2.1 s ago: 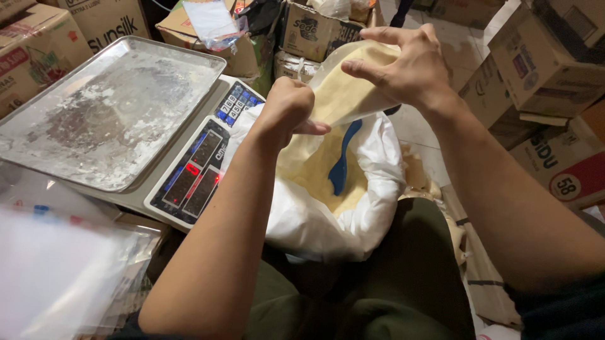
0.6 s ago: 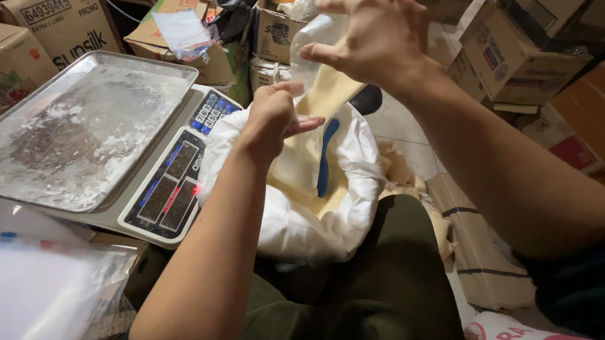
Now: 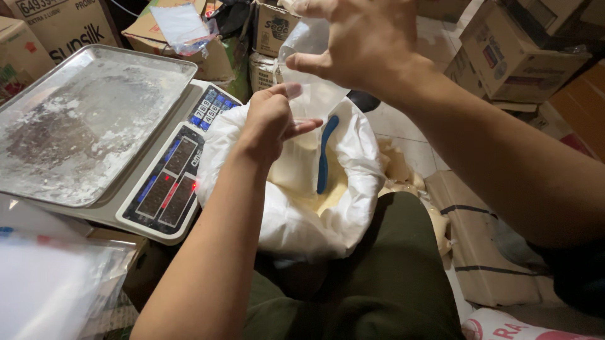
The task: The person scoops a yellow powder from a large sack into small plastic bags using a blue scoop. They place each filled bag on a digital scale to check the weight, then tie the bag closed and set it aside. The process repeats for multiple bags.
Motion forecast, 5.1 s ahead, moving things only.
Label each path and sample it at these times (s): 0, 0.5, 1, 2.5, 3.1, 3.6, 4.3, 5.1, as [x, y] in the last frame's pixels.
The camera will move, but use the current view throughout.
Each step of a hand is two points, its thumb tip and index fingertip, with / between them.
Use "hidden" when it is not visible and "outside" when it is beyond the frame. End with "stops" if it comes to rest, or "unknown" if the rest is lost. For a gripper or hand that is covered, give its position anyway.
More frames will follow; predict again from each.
clear plastic measuring cup: [315, 66] [317, 67] [359, 44] [303, 169] [207, 91] [208, 102] [304, 164] [302, 177]
small clear plastic bag of yellow powder: [295, 156] [293, 156] [287, 145] [27, 101] [88, 112] [73, 138] [65, 137] [75, 136]
left hand: [286, 110]/[299, 86] [284, 113]/[298, 87] [271, 107]/[287, 73] outside/[20, 21] [77, 56]/[110, 47] [132, 104]/[157, 91] [145, 110]/[164, 99] [157, 129]/[155, 117]
right hand: [292, 67]/[309, 10] [294, 63]/[313, 11] [353, 14]/[381, 10] [302, 168]/[315, 135] [204, 79]/[228, 36] [200, 94]/[226, 50] [300, 174]/[319, 119] [293, 195]/[315, 179]

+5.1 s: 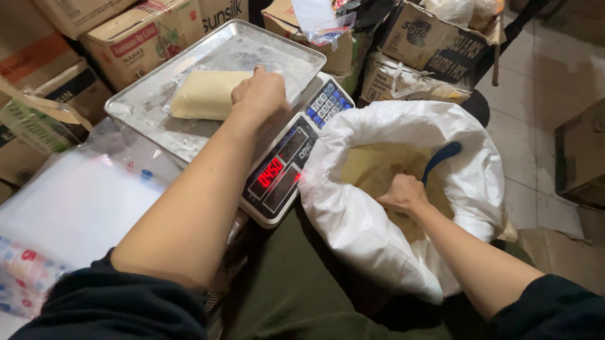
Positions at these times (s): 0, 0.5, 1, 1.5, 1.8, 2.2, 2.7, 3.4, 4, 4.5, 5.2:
clear plastic measuring cup: [386, 187] [390, 190] [390, 202] [409, 177] [390, 118] [313, 80] [286, 65] [298, 76] [321, 77] [357, 74] [304, 73]
small clear plastic bag of yellow powder: [210, 94] [206, 91] [200, 88] [200, 88] [192, 89] [189, 88] [182, 90] [185, 89] [196, 88] [190, 90] [183, 92]
left hand: [277, 106]/[276, 94] [262, 104]/[259, 86] [256, 100]/[257, 81] [257, 93]/[256, 65] [245, 91]/[255, 68] [246, 83]/[259, 61] [247, 78]/[263, 53] [250, 80]/[252, 46] [261, 86]/[266, 57] [252, 74]/[250, 45] [237, 76]/[235, 53]
right hand: [371, 202]/[397, 194] [373, 192]/[382, 203] [400, 195]/[401, 195] [435, 187]/[420, 171] [427, 121]/[415, 113] [336, 62]/[335, 50] [277, 50]/[303, 18] [318, 48]/[317, 56] [352, 66]/[359, 67] [392, 60]/[393, 58] [325, 55]/[340, 32]

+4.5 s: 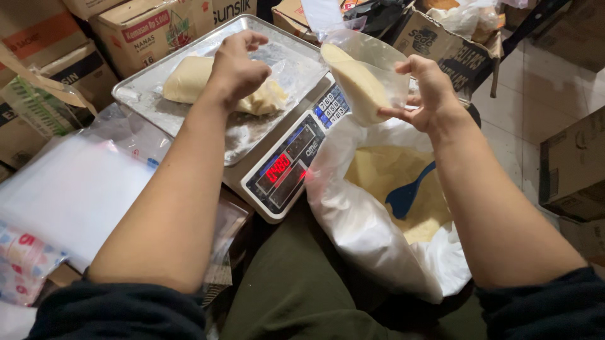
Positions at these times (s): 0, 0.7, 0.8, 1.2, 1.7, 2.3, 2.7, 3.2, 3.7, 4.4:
clear plastic measuring cup: [365, 77] [315, 73] [314, 73] [329, 85] [347, 74] [318, 74] [334, 84] [365, 73] [317, 76] [337, 81]
left hand: [262, 70]/[262, 42] [247, 71]/[246, 48] [249, 71]/[248, 48] [251, 75]/[250, 52] [253, 76]/[252, 53] [253, 77]/[250, 55] [251, 78]/[250, 55] [263, 76]/[261, 53] [252, 80]/[253, 57] [255, 80]/[255, 56]
right hand: [401, 66]/[399, 65] [338, 56]/[352, 35] [338, 59]/[351, 38] [358, 66]/[362, 68] [376, 55]/[380, 53] [343, 57]/[354, 38] [366, 67]/[371, 67] [399, 57]/[404, 57] [341, 59]/[357, 39] [370, 70]/[375, 69]

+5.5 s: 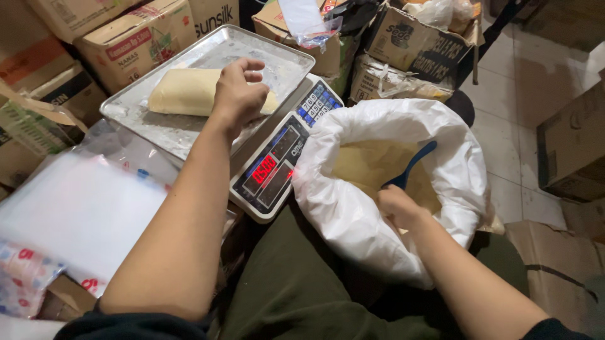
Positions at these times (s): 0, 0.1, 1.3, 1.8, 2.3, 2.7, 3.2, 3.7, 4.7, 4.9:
small clear plastic bag of yellow powder: [197, 92] [196, 92] [200, 92] [188, 90] [196, 45] [211, 55] [211, 63] [216, 63] [264, 92] [249, 107]
left hand: [262, 89]/[261, 66] [264, 91]/[264, 68] [271, 93]/[253, 91] [236, 71]/[239, 76] outside outside outside [199, 4]/outside [255, 14]/[275, 23] [258, 18]/[269, 36]
right hand: [371, 198]/[375, 195] [364, 198]/[369, 194] [283, 90]/[277, 84] [265, 63]/[269, 69] outside outside [170, 1]/outside outside outside/[234, 10] outside

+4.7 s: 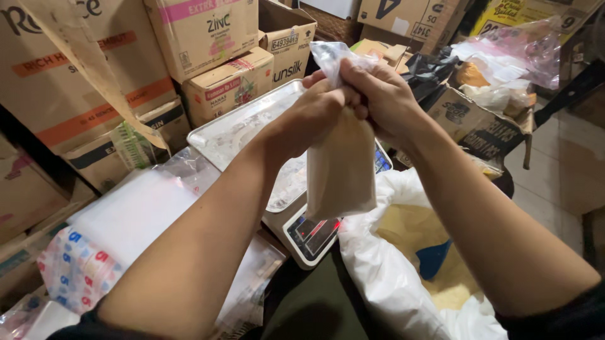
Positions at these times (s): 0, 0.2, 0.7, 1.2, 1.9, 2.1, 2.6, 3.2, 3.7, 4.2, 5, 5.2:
small clear plastic bag of yellow powder: [340, 156] [327, 167] [310, 182] [312, 207] [333, 213] [309, 205] [308, 194] [375, 133] [427, 103] [316, 130] [300, 147] [296, 168]
left hand: [349, 95]/[363, 103] [351, 99]/[356, 112] [354, 127]/[360, 140] [379, 165]/[372, 187] [395, 176]/[356, 182] [370, 164]/[344, 178] [349, 131]/[351, 148] [397, 63]/[402, 70] [379, 37]/[383, 42] [314, 74]/[302, 79] [316, 89]/[316, 78] [306, 102]/[304, 97]
right hand: [355, 70]/[330, 88] [366, 67]/[336, 68] [379, 89]/[379, 83] [414, 88]/[420, 111] [491, 121]/[474, 138] [485, 118]/[463, 134] [358, 140]/[347, 118] [401, 77]/[388, 84] [363, 86]/[365, 78] [316, 95]/[319, 93] [320, 75]/[312, 87] [304, 87]/[305, 108]

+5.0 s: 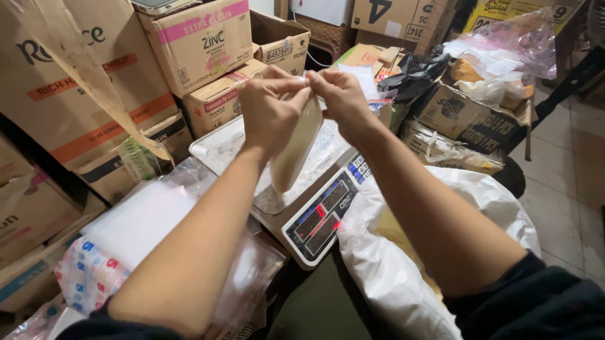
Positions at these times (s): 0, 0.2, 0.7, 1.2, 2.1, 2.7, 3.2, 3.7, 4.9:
small clear plastic bag of yellow powder: [296, 146] [293, 167] [292, 188] [283, 174] [294, 153] [289, 158] [287, 160] [289, 159] [292, 157]
left hand: [307, 89]/[306, 79] [298, 102]/[296, 98] [292, 136]/[288, 114] [265, 118]/[227, 80] [290, 109]/[263, 79] [282, 104]/[264, 59] [283, 114]/[292, 109] [288, 110]/[296, 108] [292, 115]/[297, 117]
right hand: [312, 75]/[304, 88] [297, 88]/[300, 109] [283, 120]/[288, 112] [271, 116]/[273, 117] [302, 117]/[300, 107] [295, 116]/[300, 126] [295, 101]/[295, 111] [294, 86]/[295, 106] [298, 86]/[310, 107]

